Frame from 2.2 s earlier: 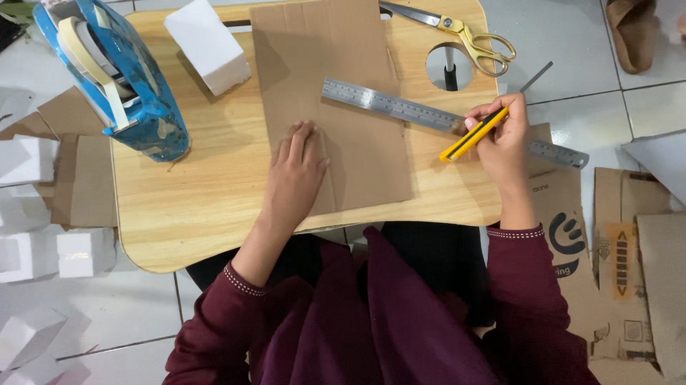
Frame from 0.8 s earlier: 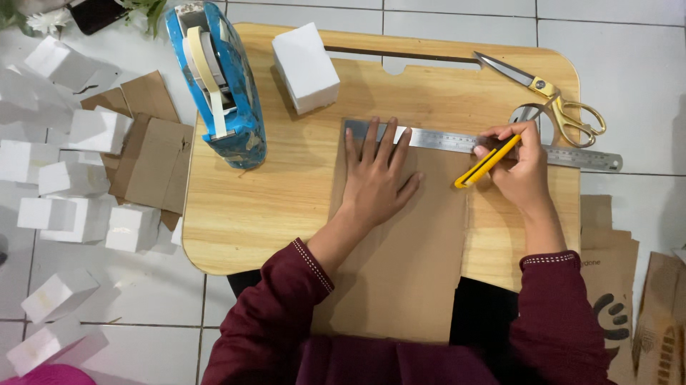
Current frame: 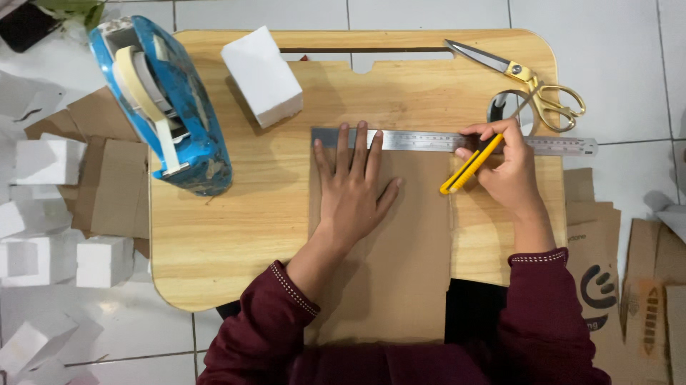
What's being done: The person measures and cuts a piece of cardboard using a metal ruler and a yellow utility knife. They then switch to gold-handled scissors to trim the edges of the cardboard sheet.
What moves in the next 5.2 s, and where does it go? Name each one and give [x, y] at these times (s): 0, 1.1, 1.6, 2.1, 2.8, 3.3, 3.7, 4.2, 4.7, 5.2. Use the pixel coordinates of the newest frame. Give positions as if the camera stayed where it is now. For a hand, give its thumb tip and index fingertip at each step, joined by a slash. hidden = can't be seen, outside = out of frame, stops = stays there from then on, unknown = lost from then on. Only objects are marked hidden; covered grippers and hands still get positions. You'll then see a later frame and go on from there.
yellow utility knife: [479, 156] [479, 161] [478, 162] [503, 167] [482, 203] [481, 203] [481, 203] [477, 202] [498, 183] [471, 188]
left hand: [400, 181]/[379, 133] [403, 181]/[401, 138] [404, 177]/[402, 147] [412, 178]/[424, 147] [411, 183]/[428, 143] stops
right hand: [453, 150]/[482, 141] [458, 153]/[482, 144] [457, 154]/[482, 144] [486, 145]/[504, 143] [469, 174]/[474, 173] [465, 171]/[467, 174] [465, 171]/[467, 175] [463, 171]/[464, 174] [473, 155]/[478, 155] [458, 156]/[454, 152]

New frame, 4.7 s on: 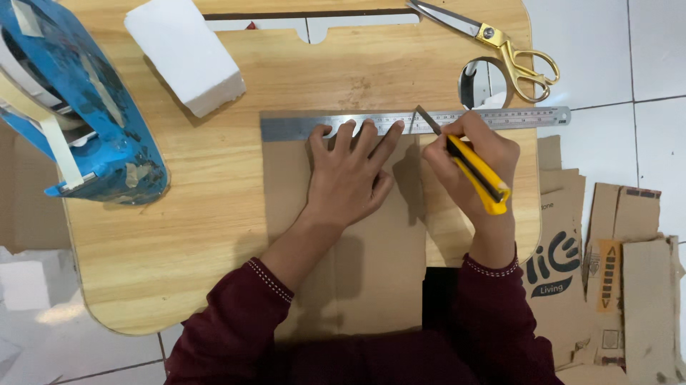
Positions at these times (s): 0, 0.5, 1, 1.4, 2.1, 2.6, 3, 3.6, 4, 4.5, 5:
yellow utility knife: [471, 167] [443, 174] [428, 168] [456, 174] [455, 192] [444, 193] [444, 192] [459, 190] [459, 188] [458, 187] [459, 182]
right hand: [443, 136]/[449, 136] [427, 138]/[423, 134] [422, 138]/[429, 141] [442, 138]/[452, 137] [436, 157]/[442, 157] [428, 157]/[431, 160] [429, 156]/[432, 162] [437, 153]/[442, 160] [440, 147]/[443, 154] stops

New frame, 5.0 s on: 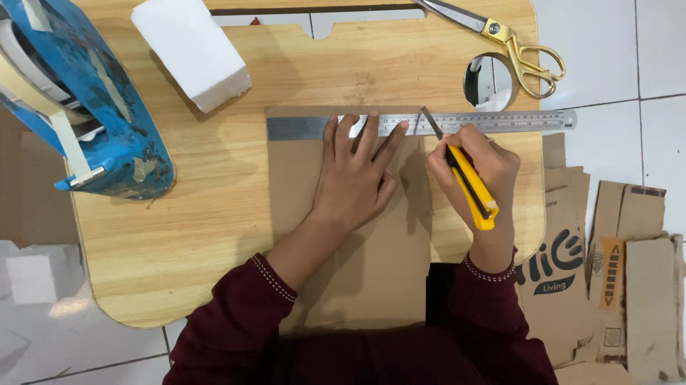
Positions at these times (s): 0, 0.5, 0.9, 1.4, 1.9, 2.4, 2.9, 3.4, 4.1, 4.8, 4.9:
brown cardboard sheet: [350, 220] [350, 220] [350, 220] [350, 220] [350, 220] [350, 220] [350, 220] [350, 220] [356, 215] [340, 167] [339, 165]
metal ruler: [424, 124] [424, 125] [423, 125] [423, 125] [424, 125] [423, 125] [423, 124] [416, 155] [451, 167] [425, 159] [422, 155]
yellow utility knife: [465, 178] [470, 175] [465, 174] [466, 178] [469, 175] [465, 176] [464, 178] [510, 173] [488, 228] [425, 212] [419, 206]
white foam block: [191, 52] [191, 52] [191, 52] [191, 52] [191, 52] [191, 52] [191, 52] [191, 52] [191, 52] [168, 49] [167, 46]
left hand: [384, 169]/[407, 124] [383, 169]/[406, 123] [384, 171]/[407, 124] [383, 170]/[406, 123] [383, 170]/[405, 123] [383, 169]/[406, 121] [384, 171]/[405, 123] [382, 180]/[393, 150] [390, 169]/[350, 106] [376, 115]/[333, 54] [374, 112]/[332, 51]
right hand: [444, 143]/[449, 147] [442, 138]/[447, 146] [441, 139]/[447, 143] [439, 144]/[444, 149] [444, 139]/[449, 146] [443, 140]/[446, 148] [442, 145]/[446, 150] [471, 146]/[481, 142] [460, 203]/[489, 208] [421, 182]/[442, 191] [418, 179]/[438, 186]

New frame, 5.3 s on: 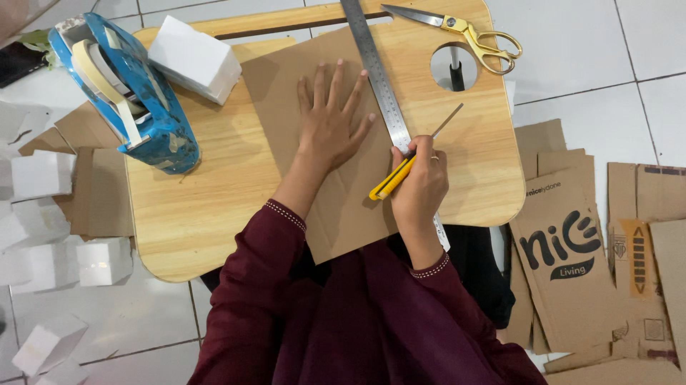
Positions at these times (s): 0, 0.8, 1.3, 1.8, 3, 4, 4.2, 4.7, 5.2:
metal ruler: [393, 123] [396, 135] [393, 137] [394, 139] [391, 125] [386, 123] stops
yellow utility knife: [400, 172] [461, 226] [467, 213] [468, 211] [458, 214] [415, 66] [394, 62] [384, 66] [381, 65]
left hand: [374, 114]/[364, 70] [384, 114]/[370, 73] [377, 97]/[363, 58] [378, 98]/[364, 57] [395, 149]/[362, 57] stops
right hand: [397, 146]/[411, 151] [443, 213]/[449, 204] [442, 213]/[455, 196] [443, 210]/[456, 196] [434, 227]/[436, 177] [410, 52]/[416, 39] [385, 55]/[390, 52] [378, 63]/[381, 61] [377, 64]/[382, 64]

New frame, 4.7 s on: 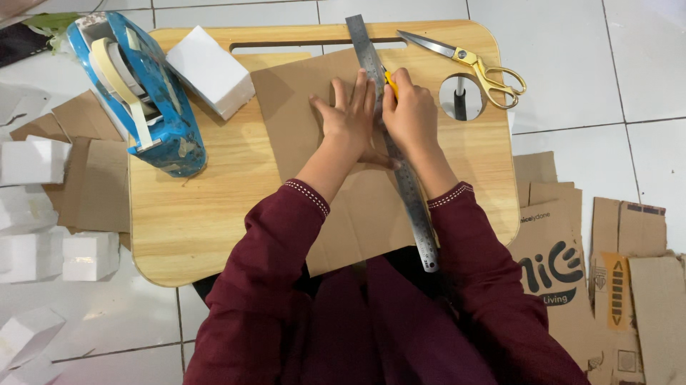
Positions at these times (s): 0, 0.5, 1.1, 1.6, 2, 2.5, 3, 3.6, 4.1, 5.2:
yellow utility knife: [394, 91] [392, 89] [393, 93] [401, 96] [398, 88] [399, 85] [401, 92] [411, 117] [406, 90] [394, 87]
right hand: [389, 87]/[393, 86] [388, 88]/[393, 88] [391, 94]/[393, 92] [397, 93]/[401, 97] [392, 83]/[394, 86] [392, 79]/[396, 84] [396, 88]/[401, 94] [407, 114]/[411, 120] [398, 87]/[399, 86] [389, 84]/[387, 79]

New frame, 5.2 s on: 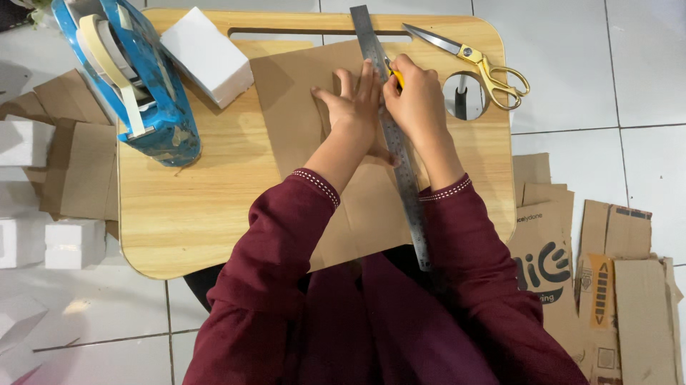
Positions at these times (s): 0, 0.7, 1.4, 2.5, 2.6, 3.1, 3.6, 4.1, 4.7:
yellow utility knife: [400, 81] [410, 103] [420, 134] [424, 160] [426, 165] [436, 196] [443, 225] [450, 249] [455, 268]
right hand: [395, 78]/[392, 73] [406, 102]/[402, 95] [416, 134]/[411, 129] [419, 157]/[417, 155] [421, 161]/[416, 157] [428, 192]/[425, 184] [435, 220]/[430, 207] [443, 248]/[438, 231] [450, 273]/[444, 255]

